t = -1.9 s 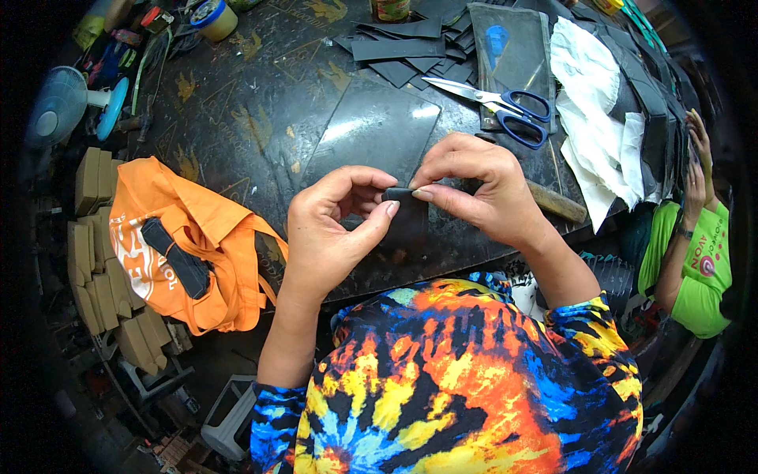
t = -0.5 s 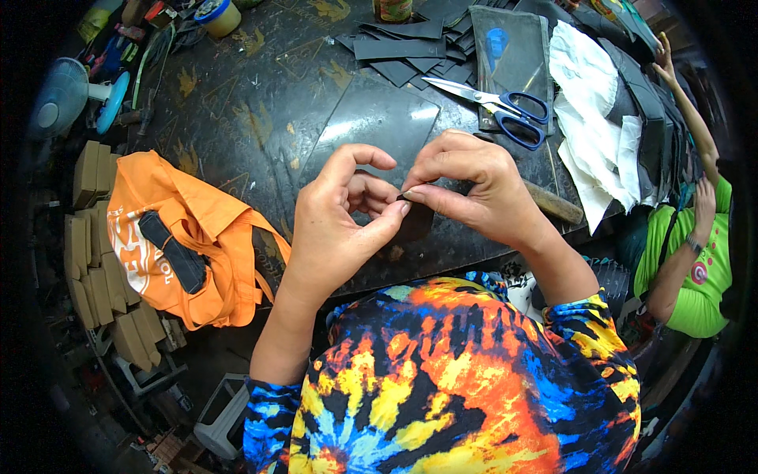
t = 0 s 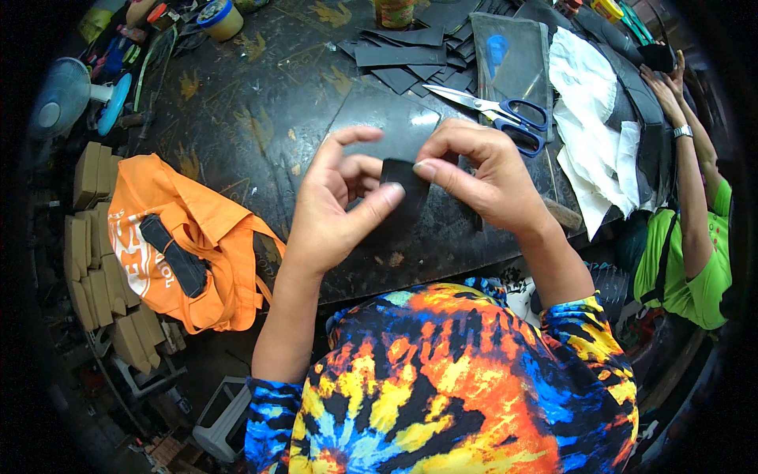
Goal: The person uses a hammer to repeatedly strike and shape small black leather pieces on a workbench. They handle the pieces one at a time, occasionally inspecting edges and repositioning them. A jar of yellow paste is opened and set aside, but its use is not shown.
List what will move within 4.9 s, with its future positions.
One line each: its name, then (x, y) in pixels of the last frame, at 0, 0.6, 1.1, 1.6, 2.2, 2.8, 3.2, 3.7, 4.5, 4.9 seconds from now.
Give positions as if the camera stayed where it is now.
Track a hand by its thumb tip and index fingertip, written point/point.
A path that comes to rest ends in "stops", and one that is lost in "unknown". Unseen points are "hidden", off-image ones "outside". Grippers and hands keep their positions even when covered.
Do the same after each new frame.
black leather piece: (403, 199) (395, 213) (395, 204) (397, 212) (398, 212) (401, 216) (403, 217) (407, 219) (397, 209) (397, 212)
left hand: (393, 194)/(375, 145) (389, 188)/(392, 163) (392, 186)/(386, 151) (392, 189)/(391, 165) (391, 193)/(390, 173) (393, 199)/(390, 179) (396, 201)/(392, 179) (401, 201)/(389, 176) (384, 190)/(357, 151) (385, 193)/(361, 152)
right hand: (426, 169)/(426, 166) (420, 184)/(414, 136) (414, 178)/(404, 152) (415, 185)/(408, 166) (418, 188)/(416, 176) (416, 190)/(412, 179) (413, 191)/(411, 180) (413, 191)/(412, 183) (437, 148)/(414, 147) (418, 176)/(416, 172)

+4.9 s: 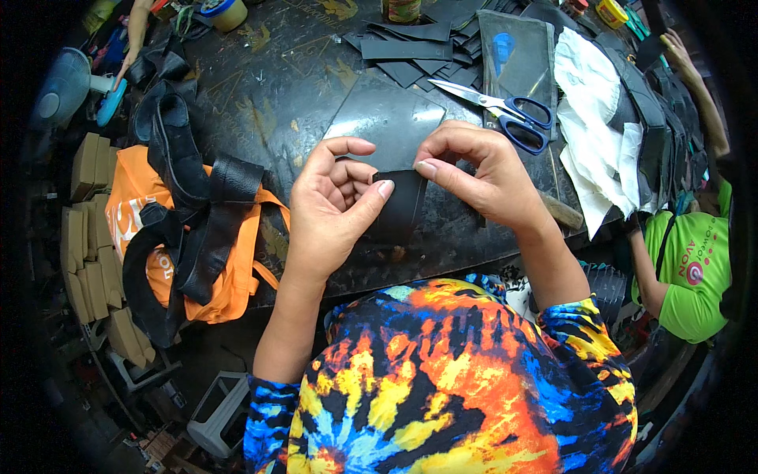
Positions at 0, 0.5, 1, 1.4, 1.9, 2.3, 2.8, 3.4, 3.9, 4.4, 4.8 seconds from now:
black leather piece: (399, 205) (374, 183) (375, 184) (376, 187) (378, 189) (376, 184) (363, 134) (360, 132) stops
hammer with wrapped head and wooden handle: (553, 209) (553, 209) (498, 138) (429, 147) (408, 132) (436, 135) (456, 131) (401, 178) (393, 174) (429, 167) (402, 176)
left hand: (387, 185)/(364, 143) (359, 175)/(349, 148) (365, 176)/(366, 160) (367, 176)/(368, 159) (367, 176)/(368, 159) (365, 178)/(366, 163) (355, 139)/(352, 117) (350, 135)/(346, 114) (344, 132)/(344, 112) stops
right hand: (422, 169)/(420, 165) (482, 165)/(489, 124) (491, 186)/(496, 154) (449, 188)/(444, 140) (435, 169)/(427, 115) (453, 178)/(449, 125) (467, 180)/(469, 123) (440, 206)/(414, 152) (437, 199)/(409, 143) (460, 196)/(445, 142) (440, 206)/(416, 155)

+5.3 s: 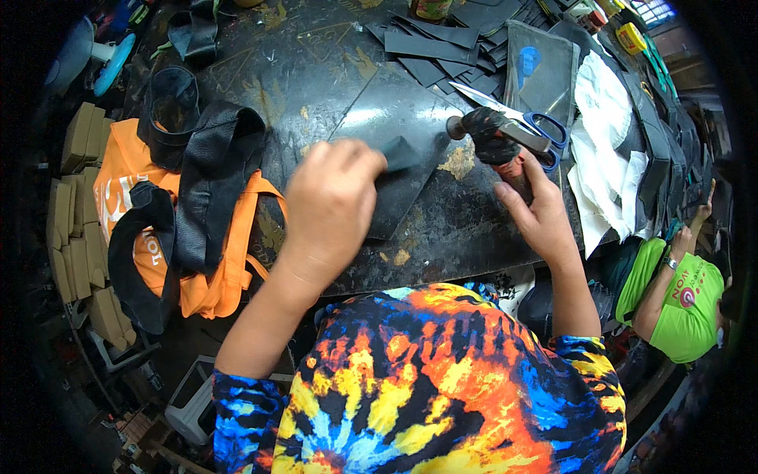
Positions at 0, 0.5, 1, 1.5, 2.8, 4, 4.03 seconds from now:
black leather piece: (391, 158) (396, 176) (402, 185) (407, 184) (416, 180) (407, 185) (407, 185)
hammer with wrapped head and wooden handle: (501, 147) (461, 180) (462, 183) (474, 165) (464, 156) stops
left hand: (369, 177)/(373, 165) (399, 178)/(392, 146) (390, 172)/(394, 154) (393, 180)/(403, 158) (404, 178)/(409, 160) (394, 189)/(396, 171) (394, 189)/(396, 171)
right hand: (497, 185)/(508, 151) (472, 213)/(471, 158) (471, 216)/(471, 164) (481, 204)/(481, 159) (475, 194)/(477, 138) (471, 204)/(470, 148) (470, 205)/(470, 148)

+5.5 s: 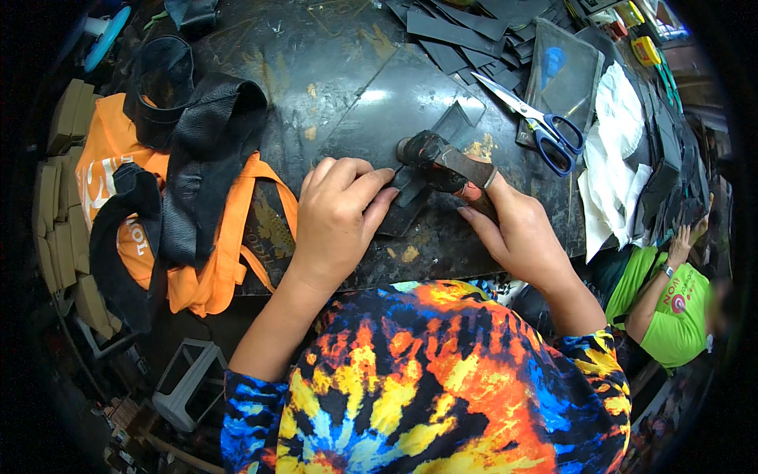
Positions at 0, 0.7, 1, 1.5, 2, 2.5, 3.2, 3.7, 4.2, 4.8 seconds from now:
black leather piece: (424, 164) (421, 170) (422, 162) (425, 155) (425, 151) (430, 150) (429, 143) (401, 154) (406, 163) (415, 174)
hammer with wrapped head and wooden handle: (455, 174) (453, 173) (438, 185) (429, 185) (429, 183) (555, 124) (469, 103) (524, 151) (474, 170) (480, 180)
left hand: (390, 194)/(387, 177) (386, 193)/(376, 183) (386, 194)/(373, 185) (386, 191)/(363, 183) (386, 187)/(340, 163) (393, 182)/(411, 160) (403, 175)/(421, 160) (388, 164)/(397, 131) (408, 166)/(402, 141) (405, 168)/(409, 149)
right hand: (465, 214)/(466, 155) (462, 215)/(456, 154) (451, 220)/(445, 161) (451, 220)/(437, 163) (445, 218)/(428, 158) (521, 160)/(541, 124) (477, 139)/(490, 96) (524, 193)/(534, 155) (481, 207)/(486, 149) (487, 216)/(491, 157)

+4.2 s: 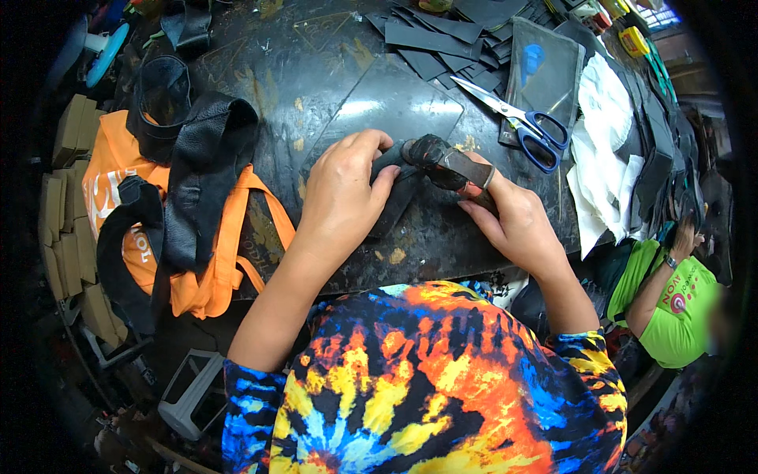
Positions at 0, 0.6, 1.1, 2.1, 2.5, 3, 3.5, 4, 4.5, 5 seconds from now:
black leather piece: (388, 168) (397, 178) (403, 181) (401, 180) (406, 175) (401, 176) (407, 172) stops
hammer with wrapped head and wooden handle: (456, 172) (463, 181) (464, 181) (451, 168) (458, 158) (453, 163) (461, 162) (463, 157) (453, 160) (459, 165)
left hand: (392, 171)/(384, 147) (388, 173)/(391, 155) (387, 181)/(397, 156) (385, 182)/(391, 163) stops

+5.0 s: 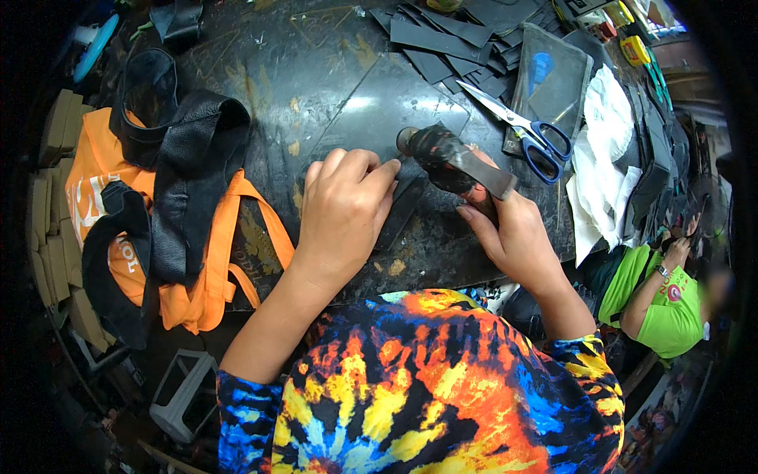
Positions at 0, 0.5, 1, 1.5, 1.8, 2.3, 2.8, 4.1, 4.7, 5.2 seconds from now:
black leather piece: (406, 178) (404, 177) (404, 174) (407, 174) (404, 176) (404, 171) hidden (407, 157) (391, 164) (390, 152)
hammer with wrapped head and wooden handle: (461, 172) (461, 167) (449, 176) (448, 184) (437, 185) (435, 193) (434, 191) (550, 140) (450, 138) (506, 157)
left hand: (389, 187)/(393, 168) (381, 196)/(387, 176) (378, 200)/(381, 179) (377, 202)/(379, 182) (371, 208)/(362, 190) (373, 207)/(366, 192) unknown
right hand: (461, 213)/(466, 149) (463, 213)/(465, 152) (457, 214)/(458, 155) (448, 220)/(449, 158) (448, 222)/(447, 163) (442, 227)/(439, 165) (444, 229)/(439, 164) (520, 189)/(538, 151) (456, 171)/(471, 127) (502, 194)/(516, 163)

